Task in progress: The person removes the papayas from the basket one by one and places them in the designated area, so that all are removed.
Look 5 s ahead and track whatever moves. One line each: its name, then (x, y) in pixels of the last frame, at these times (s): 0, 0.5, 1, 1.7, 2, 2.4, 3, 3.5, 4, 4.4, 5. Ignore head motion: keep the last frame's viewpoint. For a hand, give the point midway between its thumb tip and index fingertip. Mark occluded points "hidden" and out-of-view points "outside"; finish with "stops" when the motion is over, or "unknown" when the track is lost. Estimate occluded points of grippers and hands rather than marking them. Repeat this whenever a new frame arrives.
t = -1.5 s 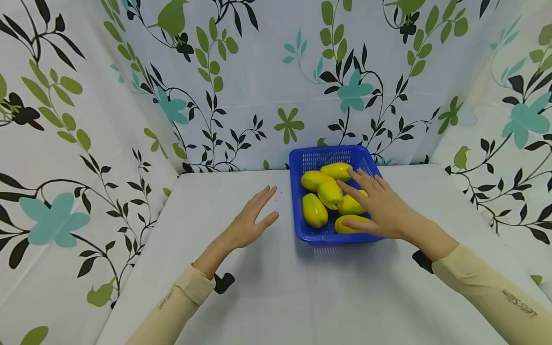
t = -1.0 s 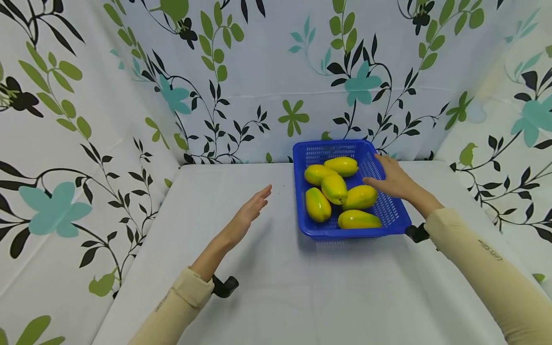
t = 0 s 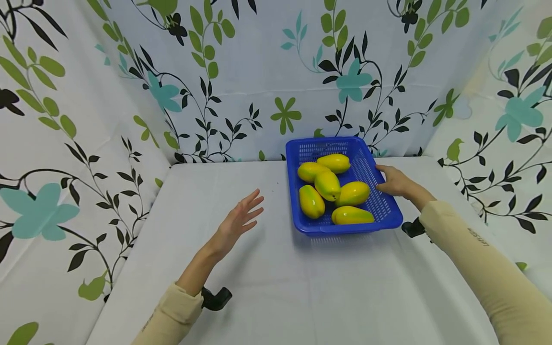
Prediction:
blue plastic basket: (341, 187) (343, 191) (347, 201) (354, 210) stops
yellow papaya: (327, 185) (327, 185) (327, 185) (327, 185) (327, 185) (327, 185) (327, 185) (327, 185) (327, 185) (406, 203) (399, 204)
left hand: (248, 197) (246, 196) (246, 198) (253, 201) (253, 201) (265, 201) (314, 184) (344, 182) (355, 204) (354, 213) (352, 213)
right hand: (372, 176) (373, 181) (380, 192) (389, 202) stops

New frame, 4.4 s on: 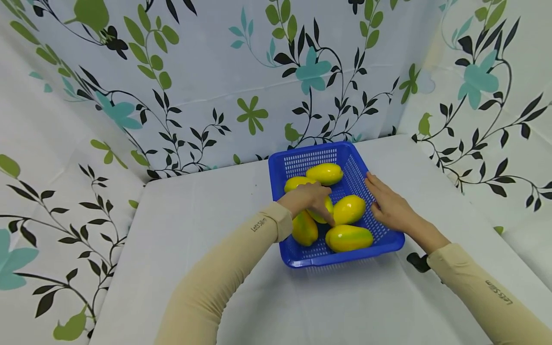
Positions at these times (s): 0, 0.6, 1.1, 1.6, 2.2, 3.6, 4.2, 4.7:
yellow papaya: (321, 207) (316, 208) (312, 204) (294, 175) (238, 157) (261, 190) stops
left hand: (328, 206) (326, 206) (325, 202) (306, 172) (248, 155) (262, 187) (260, 184) (261, 164)

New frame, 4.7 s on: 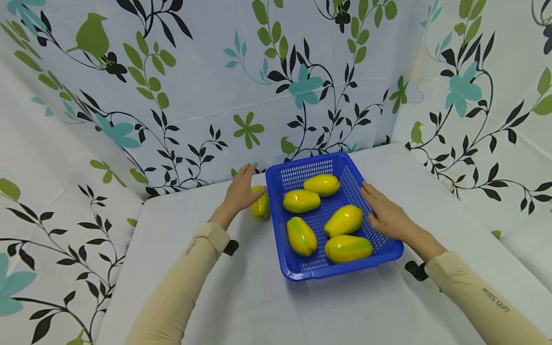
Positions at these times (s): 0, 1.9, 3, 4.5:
yellow papaya: (301, 200) (308, 205) (304, 196) (250, 219)
left hand: (257, 176) (307, 201) (301, 192) (244, 215)

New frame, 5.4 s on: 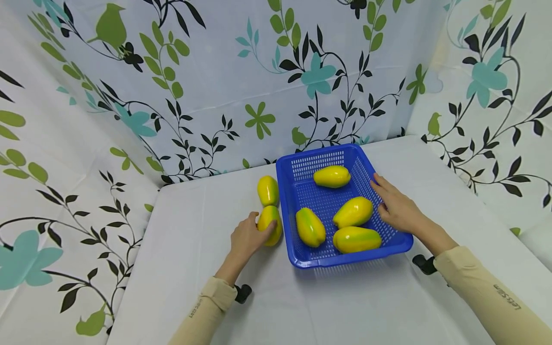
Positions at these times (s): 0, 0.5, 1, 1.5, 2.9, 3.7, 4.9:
yellow papaya: (310, 227) (310, 227) (310, 227) (310, 227) (315, 224) (284, 204) (277, 261)
left hand: (262, 217) (262, 201) (288, 189) (318, 213) (322, 224) (290, 202) (281, 261)

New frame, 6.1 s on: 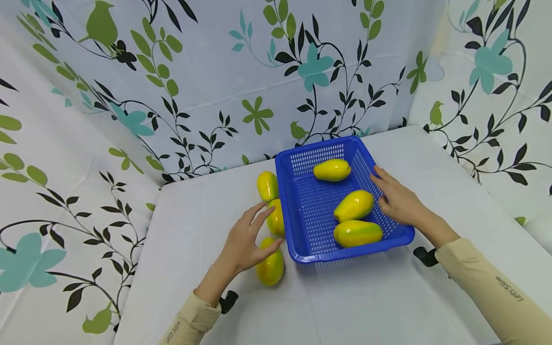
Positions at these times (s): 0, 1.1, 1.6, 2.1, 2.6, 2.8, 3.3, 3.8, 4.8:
yellow papaya: (332, 170) (332, 170) (339, 169) (341, 171) (340, 172) (344, 169) (341, 161) (297, 139) (257, 156)
left hand: (274, 224) (324, 165) (340, 168) (340, 169) (341, 166) (344, 165) (339, 159) (295, 139) (254, 156)

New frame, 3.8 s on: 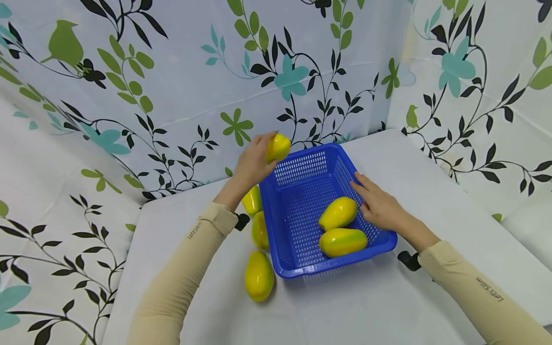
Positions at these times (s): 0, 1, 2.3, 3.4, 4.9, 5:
yellow papaya: (275, 149) (238, 167) (246, 176) (241, 181) stops
left hand: (273, 149) (235, 167) (242, 170) (311, 177) (338, 205) (336, 203)

